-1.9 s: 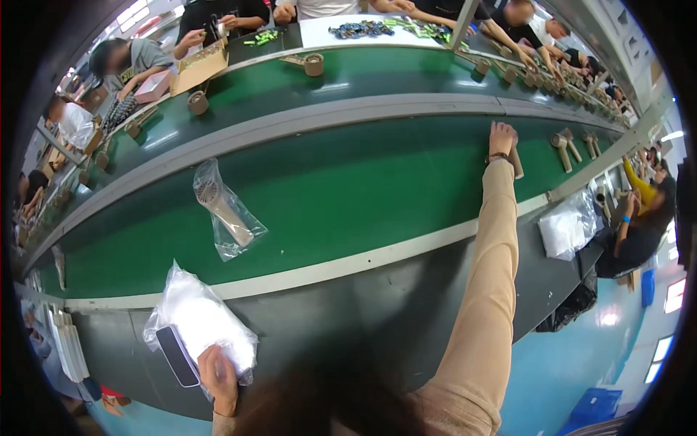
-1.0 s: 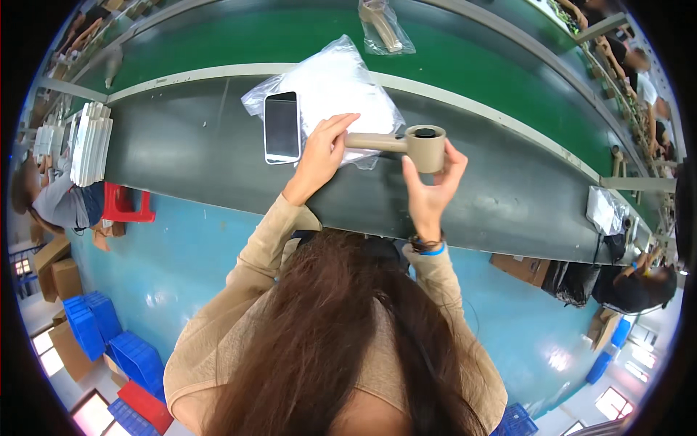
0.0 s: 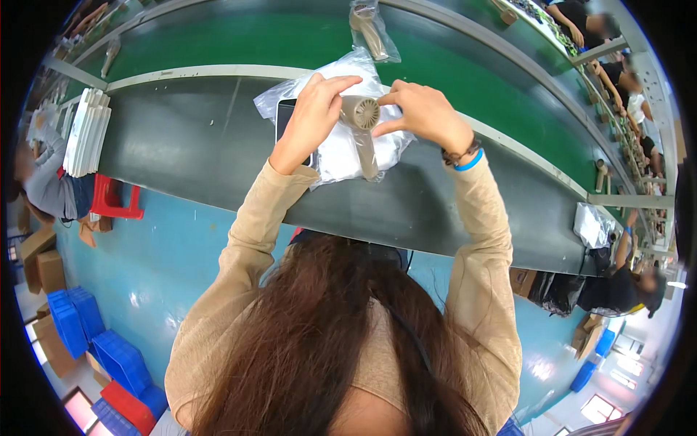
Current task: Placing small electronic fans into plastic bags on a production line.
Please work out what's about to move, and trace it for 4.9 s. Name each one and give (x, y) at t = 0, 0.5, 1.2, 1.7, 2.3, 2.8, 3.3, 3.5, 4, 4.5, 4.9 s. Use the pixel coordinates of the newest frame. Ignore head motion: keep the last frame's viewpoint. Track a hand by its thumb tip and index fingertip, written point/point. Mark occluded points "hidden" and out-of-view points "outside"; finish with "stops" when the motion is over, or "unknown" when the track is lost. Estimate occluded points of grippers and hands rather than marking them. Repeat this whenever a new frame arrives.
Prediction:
beige handheld fan: (364, 129) (377, 128) (454, 62) (412, 30) stops
clear plastic bag: (366, 137) (378, 126) (450, 65) (409, 34) stops
left hand: (336, 96)/(359, 78) (373, 83)/(388, 63) (366, 159)/(367, 147) (363, 149)/(357, 144) (355, 144)/(354, 138) (363, 150)/(362, 134) (362, 150)/(360, 127) (354, 142)/(357, 129) (367, 157)/(375, 150) (358, 156)/(366, 147) (352, 154)/(359, 144)
right hand: (376, 130)/(381, 100) (399, 89)/(398, 91) (476, 34)/(477, 38) (495, 115)/(490, 113) (483, 147)/(478, 145) (474, 148)/(469, 149) (469, 151)/(468, 150) (471, 147)/(472, 144) (564, 408)/(582, 410) (537, 431)/outside (564, 423)/(578, 415)

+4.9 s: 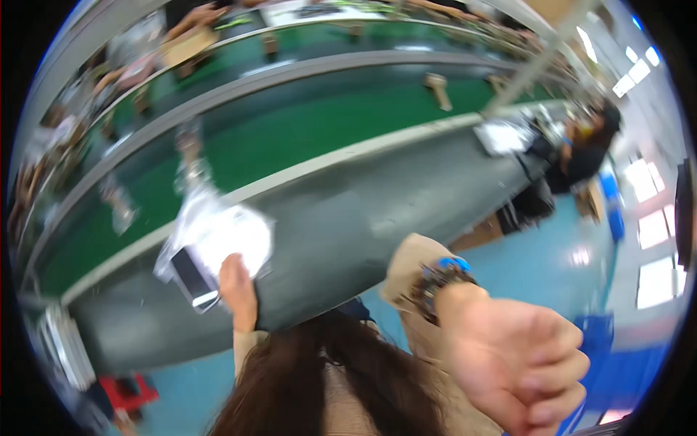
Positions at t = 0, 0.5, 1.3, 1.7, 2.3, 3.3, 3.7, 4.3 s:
beige handheld fan: (438, 89) (438, 89) (426, 89) (405, 84) (266, 239) (233, 248) (231, 255) (240, 243)
left hand: (240, 267)/(238, 256) (240, 261)/(236, 249) (239, 278)/(231, 269) (247, 270)/(235, 256) (246, 261)/(231, 230) (213, 235)/(197, 200) (220, 241)/(220, 241) (213, 218)/(211, 217)

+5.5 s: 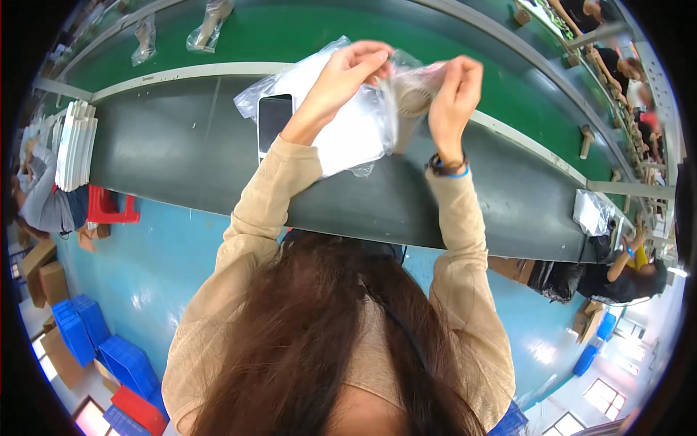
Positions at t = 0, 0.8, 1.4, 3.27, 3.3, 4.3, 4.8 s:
beige handheld fan: (409, 107) (317, 8) stops
beige handheld fan: (586, 140) (586, 140) (586, 140) (569, 110) (569, 114) (360, 128) (357, 128)
clear plastic bag: (407, 100) (320, 8) stops
clear plastic bag: hidden hidden hidden hidden hidden (354, 147) (361, 134)
left hand: (381, 60)/(385, 67) (350, 149)/(351, 141) (351, 146)/(342, 134) (328, 142)/(338, 127) (329, 142)/(339, 128) (348, 110)/(367, 93) (333, 92)/(345, 72)
right hand: (449, 60)/(441, 62) (486, 37)/(486, 37) (524, 148)/(515, 144) (576, 113)/(586, 117) (576, 119)/(585, 121) (365, 148)/(375, 109) (380, 126)/(376, 111)

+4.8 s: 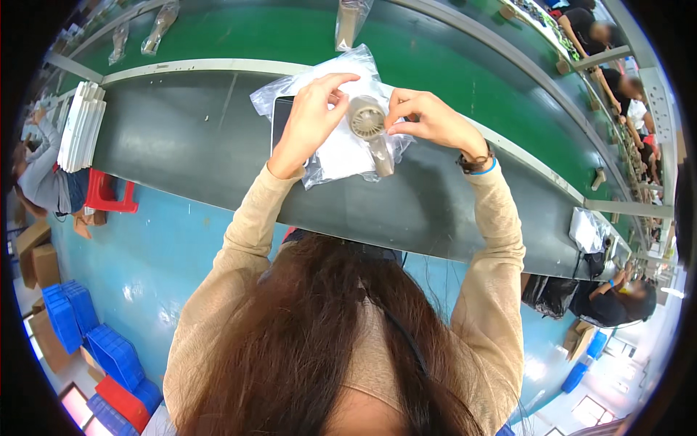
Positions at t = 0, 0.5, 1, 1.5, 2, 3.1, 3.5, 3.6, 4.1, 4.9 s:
beige handheld fan: (371, 131) (440, 79) (437, 40) stops
beige handheld fan: (598, 178) (598, 178) (598, 178) (598, 178) (598, 178) (598, 178) (598, 178) (598, 178) (605, 153) (616, 167)
clear plastic bag: (376, 137) (435, 81) (438, 41) stops
left hand: (346, 96)/(360, 78) (369, 112)/(371, 96) (364, 166)/(365, 154) (364, 149)/(364, 145) (360, 155)/(361, 147) (358, 154)/(360, 136) (340, 151)/(351, 132) (332, 151)/(340, 139) (314, 160)/(316, 155) (298, 154)/(300, 149)
right hand: (390, 132)/(386, 118) (467, 51)/(467, 50) (467, 42)/(473, 42) (481, 133)/(478, 126) (473, 136)/(467, 133) (463, 134)/(458, 132) (522, 147)/(520, 148) (556, 157)/(557, 160) (571, 146)/(582, 147) (577, 130)/(590, 132)

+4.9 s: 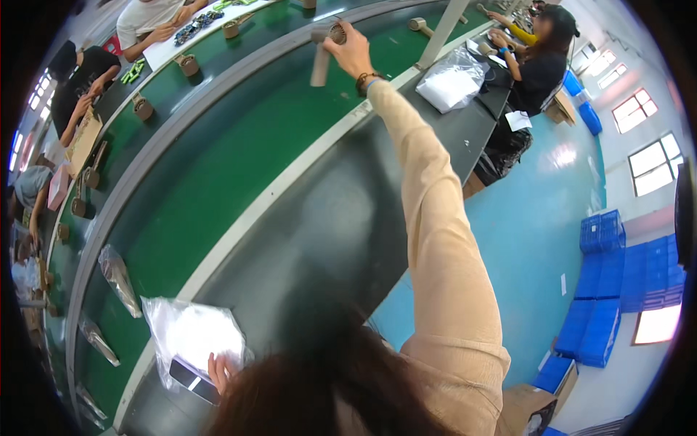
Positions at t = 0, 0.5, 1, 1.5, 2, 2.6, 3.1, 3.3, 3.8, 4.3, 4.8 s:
beige handheld fan: (326, 46) (183, 297) (198, 413) (197, 410) (196, 400) (194, 422) (148, 374) (154, 268) (141, 276) stops
clear plastic bag: hidden hidden hidden (207, 391) (208, 396) (208, 405) (147, 369) (155, 268) (144, 275) stops
left hand: (224, 360)/(221, 357) (226, 337)/(214, 328) (222, 349)/(210, 336) (202, 364)/(192, 347) (189, 356)/(179, 343) (176, 352)/(165, 338) (193, 346)/(182, 342) (246, 341)/(236, 338) (234, 335)/(232, 333) (231, 334)/(221, 330) (236, 334)/(225, 333)
right hand: (320, 41)/(333, 22) (256, 168)/(247, 157) (243, 340)/(242, 311) (238, 357)/(210, 350) (227, 358)/(192, 353) (206, 357)/(208, 352) (145, 222)/(153, 216) (155, 164)/(164, 157) (178, 159)/(180, 149) (263, 200)/(258, 206) (262, 201)/(258, 207)

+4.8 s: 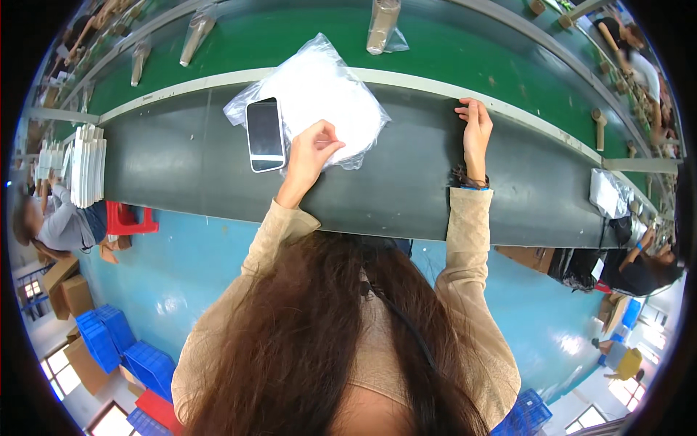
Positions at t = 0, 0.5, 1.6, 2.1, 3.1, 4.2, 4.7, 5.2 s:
beige handheld fan: (599, 128) (599, 128) (591, 125) (512, 101) (211, 158) (213, 113) (170, 124) (205, 107)
clear plastic bag: hidden hidden hidden hidden (331, 142) (356, 129) (356, 132) (362, 109)
left hand: (340, 145)/(335, 135) (336, 139)/(334, 133) (322, 169)/(316, 148) (330, 142)/(333, 131) (316, 115)/(330, 81) (326, 103)/(345, 75) (325, 106)/(340, 84) (338, 93)/(351, 63)
right hand: (473, 101)/(461, 100) (471, 102)/(458, 103) (576, 108)/(588, 108) (539, 123)/(538, 105) (335, 135)/(338, 89) (354, 88)/(358, 89) (377, 105)/(364, 98) (374, 71)/(372, 70)

